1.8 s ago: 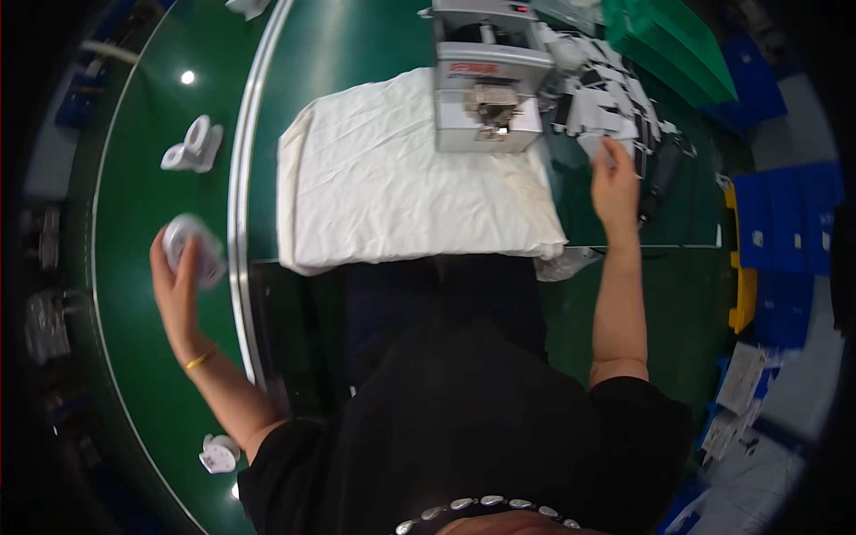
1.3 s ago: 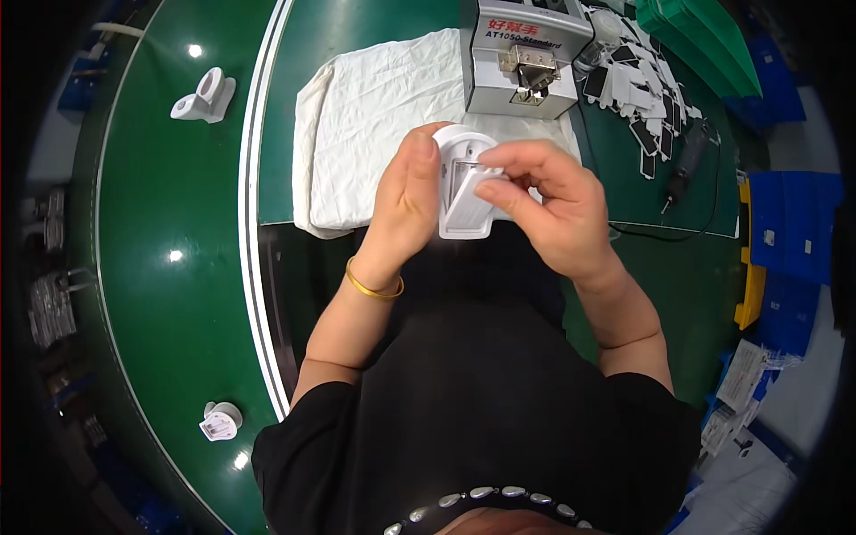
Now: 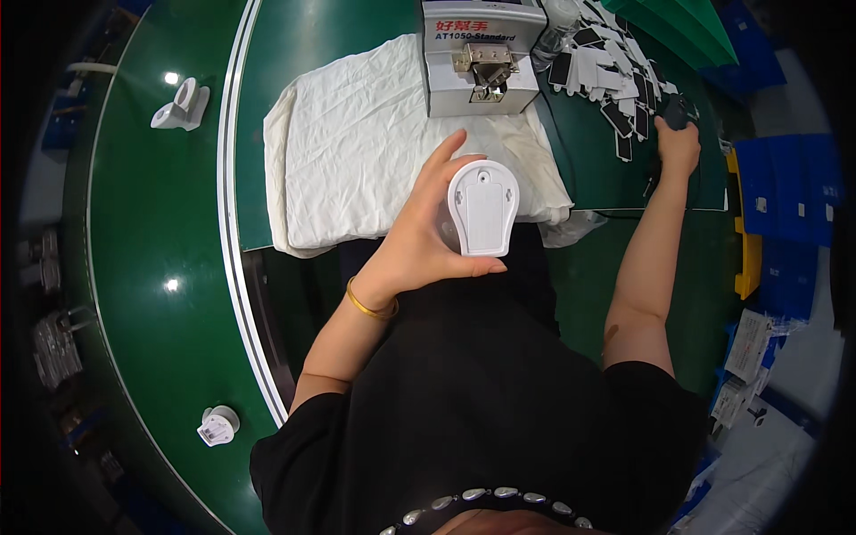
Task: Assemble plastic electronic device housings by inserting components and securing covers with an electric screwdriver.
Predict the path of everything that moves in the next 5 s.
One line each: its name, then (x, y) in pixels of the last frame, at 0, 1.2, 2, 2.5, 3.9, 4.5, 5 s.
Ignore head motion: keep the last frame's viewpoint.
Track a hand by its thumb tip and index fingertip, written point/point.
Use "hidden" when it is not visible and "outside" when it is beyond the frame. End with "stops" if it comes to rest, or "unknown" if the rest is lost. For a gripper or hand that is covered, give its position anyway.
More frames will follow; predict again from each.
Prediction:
white toilet-shaped plastic housing: (483, 207) (452, 209) (433, 209) (425, 197) (174, 172) stops
white toilet-shaped plastic housing: (218, 425) (218, 425) (218, 425) (218, 425) (218, 425) (224, 386) (286, 255)
black electric screwdriver: (667, 138) (406, 51) (184, 363) (208, 241) (664, 166) (663, 153) (663, 153)
white plastic battery cover: (483, 214) (470, 213) (453, 213) (445, 206) hidden hidden hidden
white plastic battery cover: hidden hidden hidden hidden hidden (607, 120) (574, 103)
left hand: (495, 270)/(477, 153) (469, 239)/(479, 196) (449, 233)/(461, 194) (442, 231)/(452, 186) (212, 235)/(170, 222) (201, 334)/(205, 350) (255, 200)/(291, 178)
right hand: (653, 113)/(688, 122) outside (466, 166)/(512, 101) (442, 137)/(475, 75) (671, 133)/(685, 133) (604, 135)/(615, 125) (574, 121)/(580, 69)

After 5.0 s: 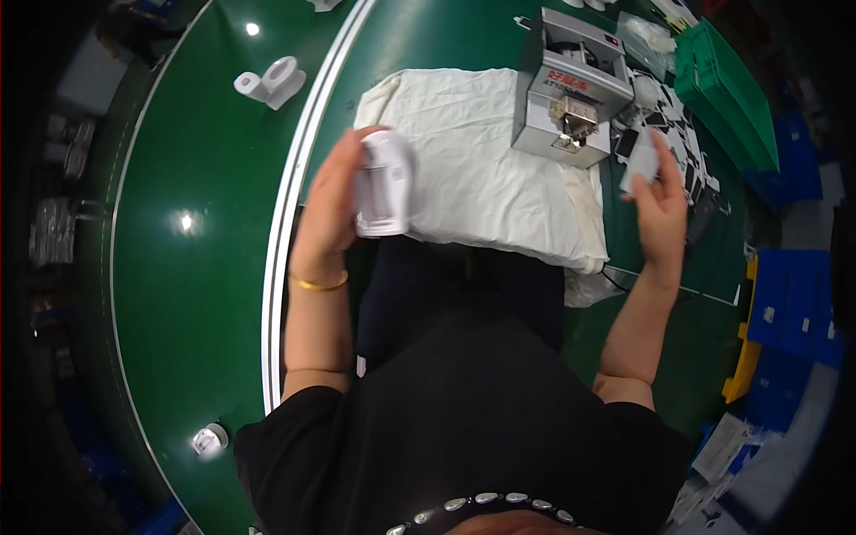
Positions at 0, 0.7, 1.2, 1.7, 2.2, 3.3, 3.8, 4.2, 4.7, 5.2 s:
white toilet-shaped plastic housing: (383, 183) (499, 211) (523, 209) (547, 211) (554, 226) (555, 241) stops
black electric screwdriver: (701, 217) (701, 217) (701, 217) (701, 217) (713, 223) (656, 31) (687, 116) (672, 109) (666, 119) (714, 214)
white plastic battery cover: (641, 163) (499, 222) (517, 237) (534, 227) (546, 241) (549, 262) (556, 261) (558, 260) (560, 260) (551, 258)
left hand: (352, 135)/(389, 133) (470, 151)/(496, 172) (518, 222)/(509, 161) (543, 278)/(512, 142) (549, 283)/(539, 185) (543, 289)/(568, 241) (547, 286)/(570, 238) stops
right hand: (636, 178)/(652, 137) (516, 209)/(517, 173) (529, 220)/(552, 158) (654, 184)/(664, 166) (712, 206)/(707, 206) (607, 46)/(627, 25) (636, 158)/(660, 112) (620, 161)/(643, 112) (607, 168)/(636, 121) (708, 191)/(710, 199)

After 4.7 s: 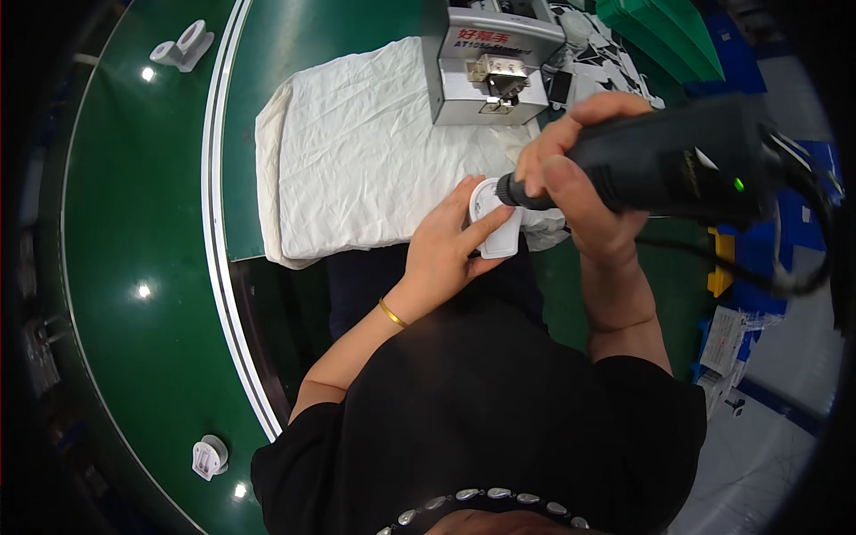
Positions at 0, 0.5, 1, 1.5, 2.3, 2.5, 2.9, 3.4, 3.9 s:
white toilet-shaped plastic housing: (495, 217) (484, 218) (482, 218) (491, 216) (499, 216) (479, 197) (420, 197) (108, 261) (131, 212)
white toilet-shaped plastic housing: (209, 457) (209, 457) (209, 457) (209, 457) (209, 457) (209, 457) (209, 457) (209, 457) (181, 406)
black electric screwdriver: (642, 163) (664, 148) (661, 151) stops
small cream wiping rag: (520, 170) (520, 170) (520, 170) (527, 153) (516, 147) (534, 152) stops
left hand: (492, 253)/(511, 209) (493, 252)/(504, 207) (491, 255)/(505, 213) (491, 256)/(512, 219) (496, 254)/(515, 215) (474, 218)/(450, 160) (382, 224)/(370, 179) (158, 203)/(144, 208) (183, 399)/(162, 379)
right hand: (543, 162)/(580, 98) (654, 120)/(657, 126) (641, 120)/(648, 118) (532, 174)/(538, 163) (530, 152)/(531, 137) (533, 179)/(543, 144) (432, 230)/(429, 175) (396, 249)/(373, 196) (614, 146)/(623, 145)

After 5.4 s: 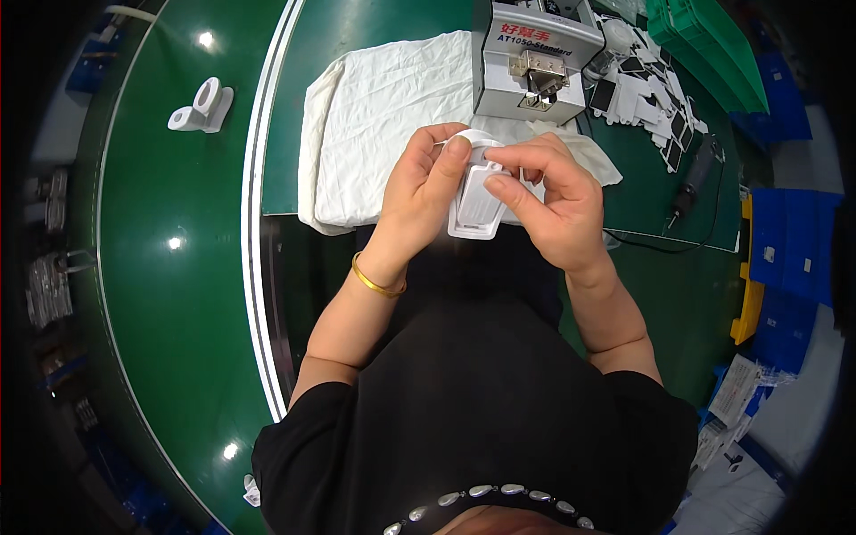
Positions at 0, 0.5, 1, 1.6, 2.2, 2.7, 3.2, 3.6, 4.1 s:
white toilet-shaped plastic housing: (475, 183) (474, 182) (487, 180) (503, 199) (503, 216) (504, 206) (504, 208) stops
black electric screwdriver: (694, 178) (694, 178) (694, 178) (704, 167) (720, 184) (635, 63) (622, 63) (609, 223) (603, 214)
white plastic battery cover: (479, 195) (476, 198) (490, 203) (506, 216) (505, 233) (499, 222) stops
left hand: (463, 139)/(468, 133) (452, 134)/(466, 134) (482, 195)/(467, 128) (516, 255)/(494, 148) (508, 258)/(508, 197) (499, 240)/(511, 200) (499, 243)/(511, 207) stops
right hand: (491, 183)/(491, 155) (489, 188)/(488, 161) (496, 179)/(513, 113) (683, 146)/(716, 146) (738, 185)/(743, 145) (582, 71)/(620, 9) (559, 31)/(595, 4) (564, 182)/(613, 121) (536, 180)/(576, 132)

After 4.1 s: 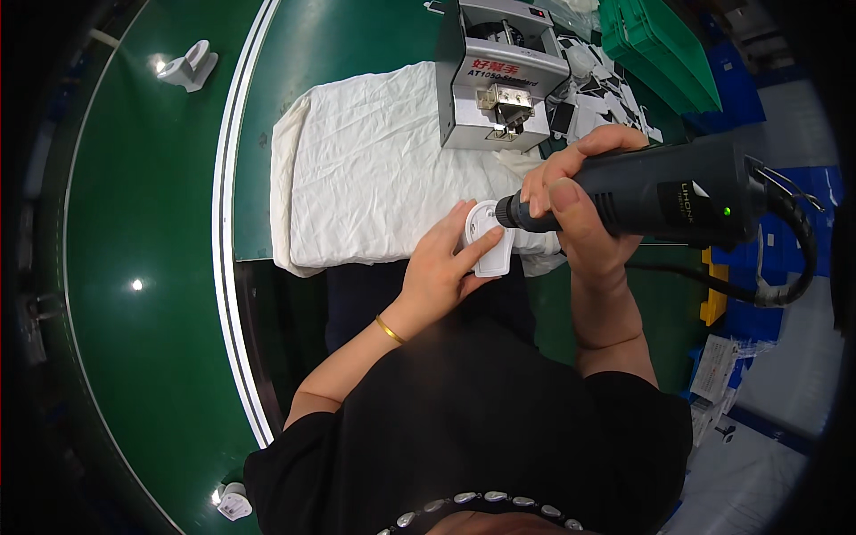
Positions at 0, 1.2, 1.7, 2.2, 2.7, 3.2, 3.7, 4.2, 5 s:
white toilet-shaped plastic housing: (490, 238) (499, 231) (503, 226) (493, 226) (492, 230) (486, 216) (470, 216) (415, 223) (171, 120)
white plastic battery cover: (492, 250) (482, 240) (490, 238) (484, 233) (484, 242) (479, 233) (438, 201) hidden hidden
small cream wiping rag: (516, 163) (516, 163) (527, 175) (495, 252) (518, 275) (501, 177) (598, 170) stops
left hand: (487, 273)/(501, 229) (485, 267)/(470, 199) (495, 266)/(456, 179) (489, 267)/(449, 183) (490, 272)/(444, 187) (484, 265)/(436, 181) (477, 242)/(420, 176) (368, 227)/(377, 181) (176, 381)/(130, 339)
right hand: (550, 184)/(581, 136) (632, 153)/(632, 160) (544, 207)/(554, 195) (498, 269)/(499, 255) (509, 278)/(503, 265) (493, 189)/(486, 176) (514, 222)/(522, 179) (436, 253)/(432, 178) (464, 237)/(451, 213)

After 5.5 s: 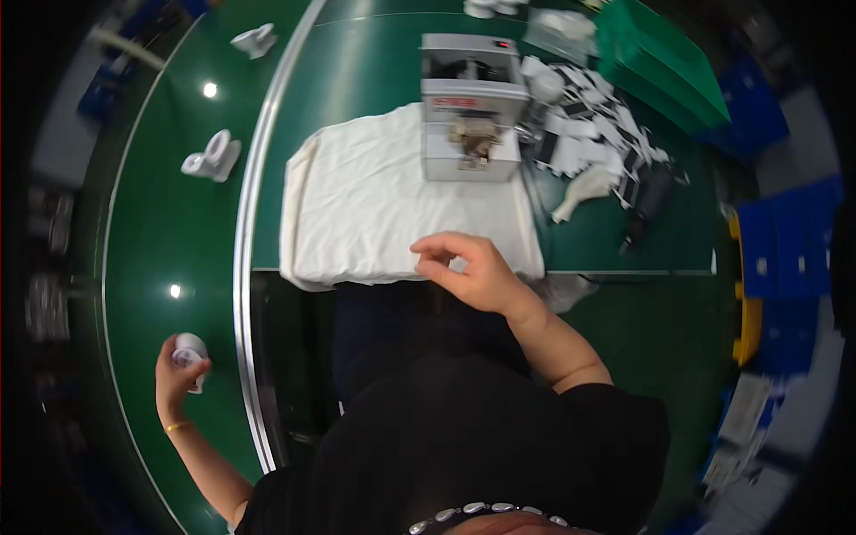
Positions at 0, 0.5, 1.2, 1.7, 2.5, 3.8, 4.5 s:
white toilet-shaped plastic housing: (190, 360) (422, 241) (428, 246) (424, 254) (458, 258) (462, 270) (463, 271)
black electric screwdriver: (647, 205) (647, 205) (647, 205) (647, 205) (663, 208) (533, 68) (539, 198)
white plastic battery cover: hidden (599, 159) (442, 255) (433, 273) (465, 265) (469, 281) (470, 283)
left hand: (206, 364)/(184, 340) (409, 227)/(412, 188) (405, 209)/(427, 196) (421, 237)/(425, 202) (473, 306)/(446, 204) (473, 304)/(478, 258) (470, 306)/(479, 260)
right hand: (426, 268)/(420, 249) (591, 161)/(619, 160) (450, 246)/(447, 221) (443, 254)/(450, 188) (652, 189)/(680, 194) (479, 55)/(514, 24) (472, 194)/(509, 131)

